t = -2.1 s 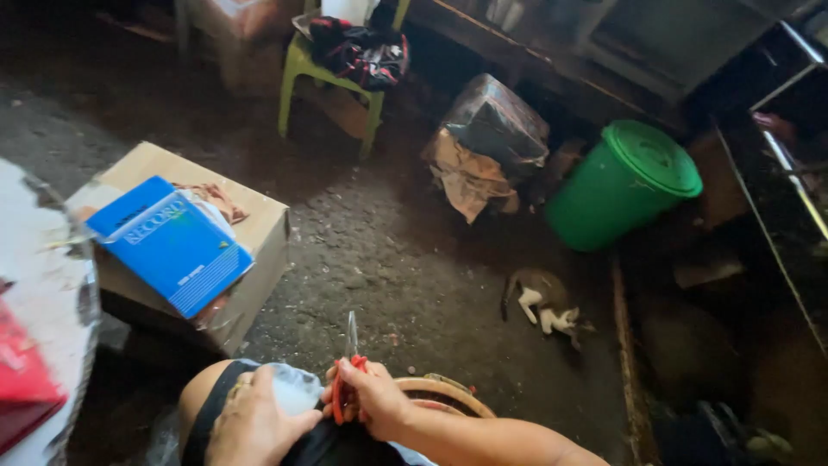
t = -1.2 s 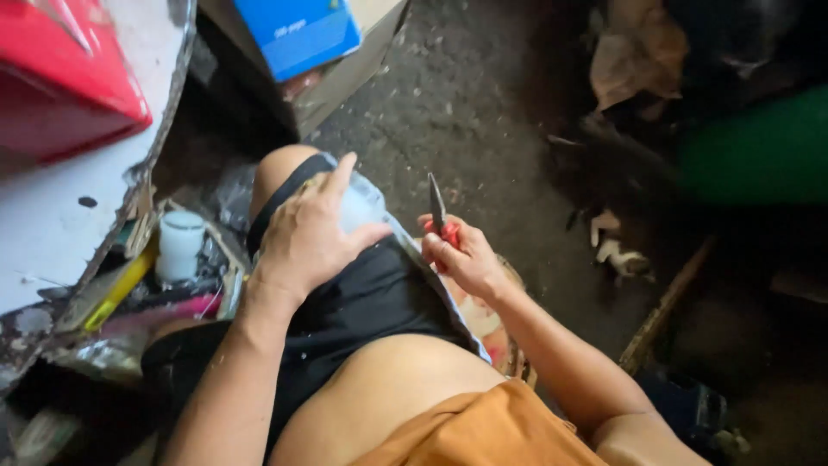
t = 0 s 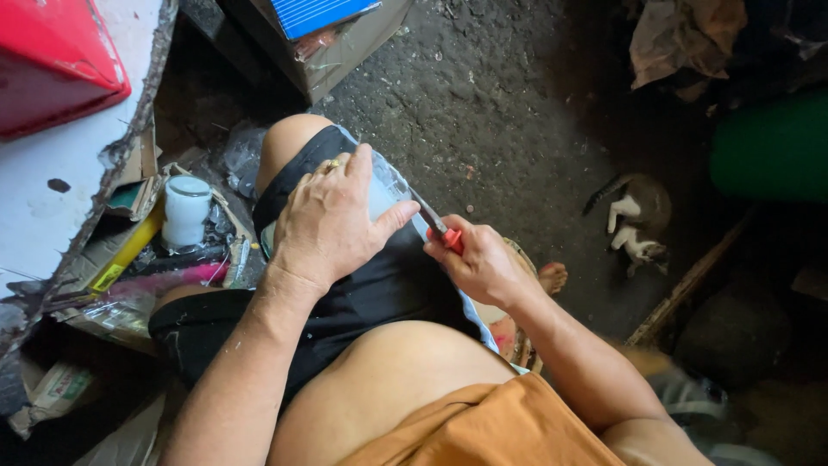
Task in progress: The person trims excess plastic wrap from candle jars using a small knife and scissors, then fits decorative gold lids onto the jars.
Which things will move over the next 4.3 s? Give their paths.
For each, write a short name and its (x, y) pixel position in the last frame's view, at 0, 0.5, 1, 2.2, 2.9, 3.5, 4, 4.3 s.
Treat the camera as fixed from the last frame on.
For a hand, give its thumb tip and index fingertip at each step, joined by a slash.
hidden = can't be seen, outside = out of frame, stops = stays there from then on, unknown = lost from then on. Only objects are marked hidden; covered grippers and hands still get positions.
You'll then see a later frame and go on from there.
red-handled scissors: (445, 234) (447, 229) (453, 231) (453, 230) (456, 227) stops
left hand: (415, 205)/(364, 154) (417, 209)/(365, 153) (417, 209)/(367, 153) (417, 226)/(368, 155) (423, 202)/(373, 161) (425, 207)/(375, 168) (424, 210)/(374, 175) (425, 209)/(374, 176)
right hand: (428, 253)/(435, 239) (435, 243)/(437, 215) (437, 249)/(445, 237) (438, 249)/(448, 247) (441, 250)/(442, 204) (437, 247)/(437, 228) (449, 250)/(447, 221) (440, 244)/(441, 243)

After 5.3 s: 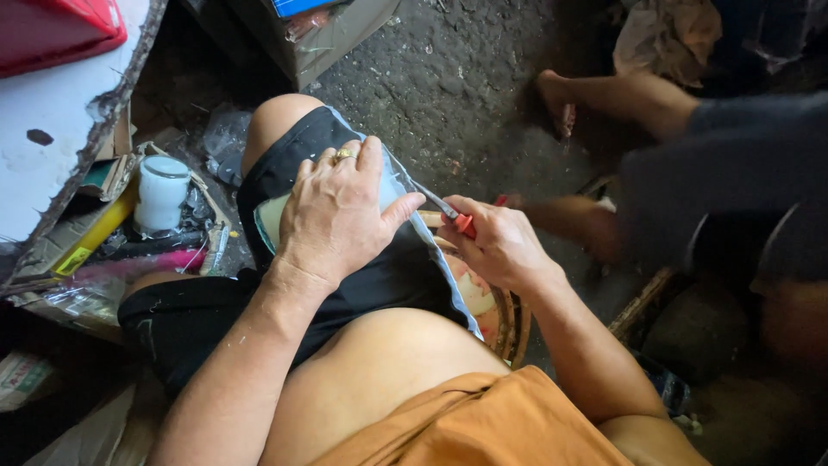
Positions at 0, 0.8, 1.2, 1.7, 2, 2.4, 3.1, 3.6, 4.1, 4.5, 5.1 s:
left hand: (423, 198)/(372, 145) (428, 201)/(376, 144) (432, 204)/(379, 145) (428, 207)/(380, 147) (430, 210)/(383, 150) (431, 210)/(385, 150) (431, 208)/(380, 149) (434, 216)/(379, 143) (420, 200)/(372, 169) stops
right hand: (440, 235)/(444, 201) (442, 239)/(442, 203) (437, 246)/(441, 230) (441, 240)/(449, 232) (438, 243)/(443, 243) (444, 237)/(448, 227) (438, 238)/(443, 217) (447, 230)/(447, 226) (444, 233)/(450, 230) (438, 238)/(443, 207) (438, 238)/(434, 229)

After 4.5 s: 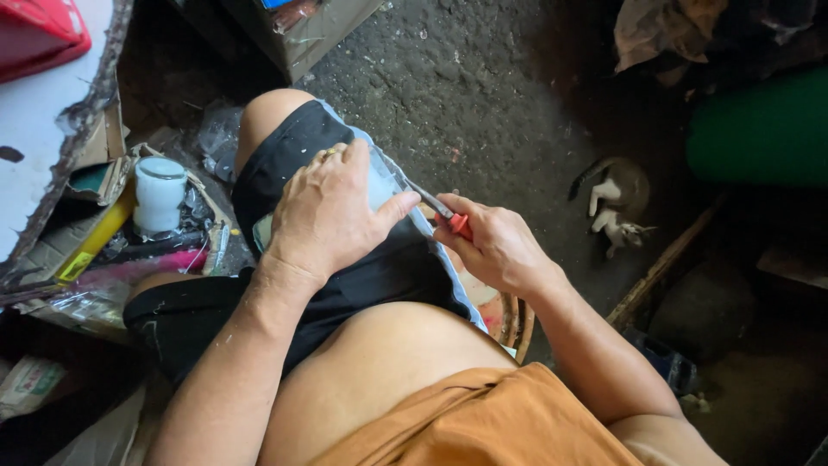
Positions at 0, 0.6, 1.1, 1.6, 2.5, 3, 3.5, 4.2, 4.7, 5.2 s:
red-handled scissors: (453, 219) (451, 221) (456, 224) (457, 227) stops
white candle jar: (331, 206) (332, 211) (335, 216) (336, 223) (338, 230) (339, 234) stops
left hand: (413, 196)/(363, 170) (416, 201)/(365, 169) (420, 202)/(370, 167) (423, 207)/(373, 170) (428, 212)/(373, 160) (432, 217)/(372, 170) (424, 219)/(361, 166) (429, 224)/(368, 166) (428, 224)/(369, 170) (422, 227)/(369, 166)
right hand: (436, 233)/(440, 201) (436, 233)/(431, 223) (439, 238)/(445, 223) (438, 238)/(436, 232) (439, 244)/(442, 231) (442, 244)/(436, 228) (438, 246)/(433, 217) (440, 251)/(434, 240) (442, 252)/(454, 254) (447, 249)/(437, 223)

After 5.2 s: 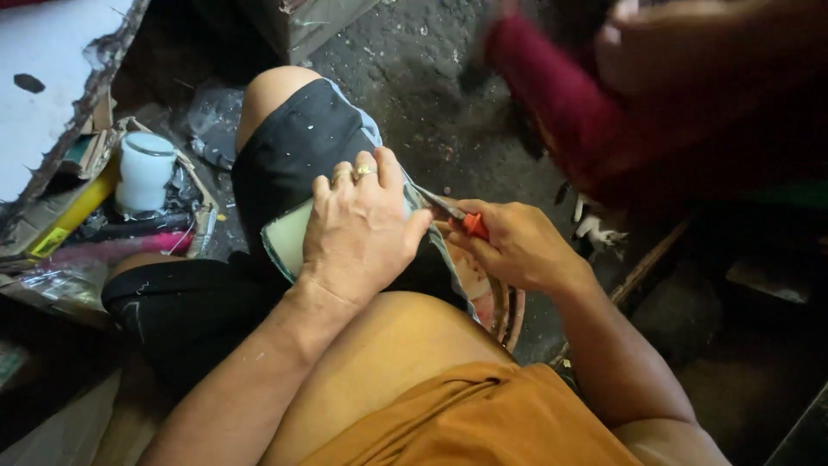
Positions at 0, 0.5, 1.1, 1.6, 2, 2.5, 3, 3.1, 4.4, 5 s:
red-handled scissors: (467, 220) (468, 217) (468, 215) (461, 223) (459, 216) (459, 213) (451, 213) (451, 213) (458, 198) (459, 207)
white candle jar: (344, 221) (344, 220) (339, 217) (336, 215) (332, 206) (328, 200) (327, 195) (327, 195) (325, 196) (345, 185)
left hand: (429, 214)/(381, 148) (432, 213)/(382, 148) (430, 209)/(377, 146) (423, 208)/(379, 159) (422, 196)/(375, 158) (421, 195)/(373, 160) (412, 196)/(364, 157) (412, 195)/(364, 158) (429, 217)/(367, 146) (418, 182)/(369, 156)
right hand: (452, 237)/(442, 212) (444, 231)/(463, 237) (452, 227)/(454, 235) (444, 231)/(431, 201) (442, 228)/(439, 198) (440, 226)/(440, 218) (436, 227)/(436, 187) (436, 225)/(437, 187) (439, 212)/(438, 208) (444, 219)/(443, 186)

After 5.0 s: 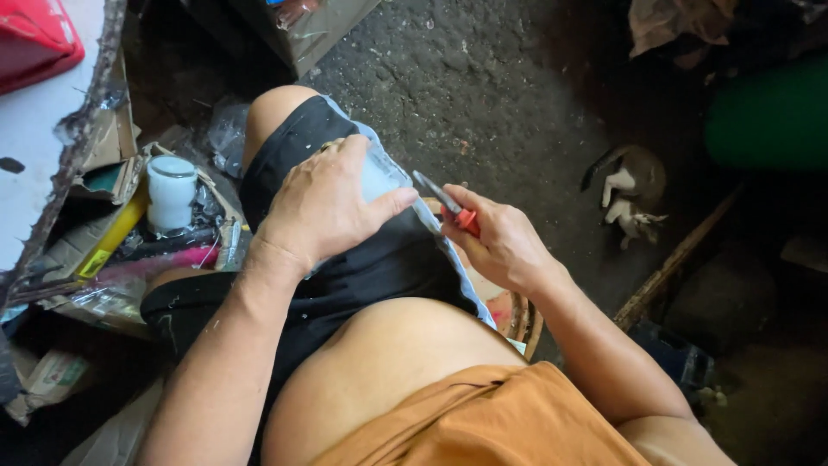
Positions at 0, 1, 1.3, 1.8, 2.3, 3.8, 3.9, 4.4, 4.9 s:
right hand: (444, 228)/(442, 193) (439, 231)/(439, 207) (439, 232)/(442, 229) (439, 231)/(445, 210) (446, 237)/(449, 204) (444, 236)/(445, 232) (442, 234)/(442, 225) (440, 232)/(441, 230) (439, 233)/(439, 224)

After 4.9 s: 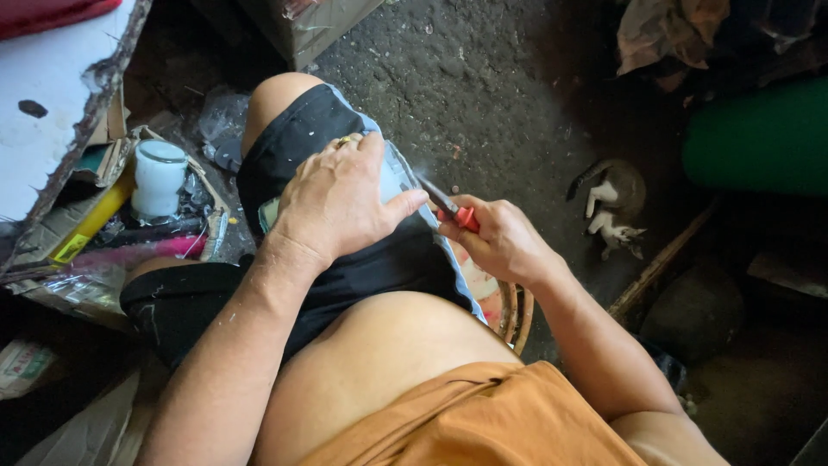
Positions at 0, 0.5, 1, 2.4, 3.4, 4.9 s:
red-handled scissors: (458, 214) (453, 210) (450, 211) (466, 185) (467, 198) (453, 214)
white candle jar: (338, 198) (343, 191) (343, 192) (351, 179) (311, 158) (340, 183)
left hand: (423, 195)/(375, 163) (418, 188)/(371, 156) (417, 189)/(373, 155) (392, 215)/(359, 139) (340, 197)/(309, 94) (419, 186)/(371, 136)
right hand: (441, 228)/(440, 219) (437, 222)/(434, 194) (433, 220)/(434, 219) (452, 195)/(448, 208) (448, 201)/(449, 213) (437, 230)/(436, 196)

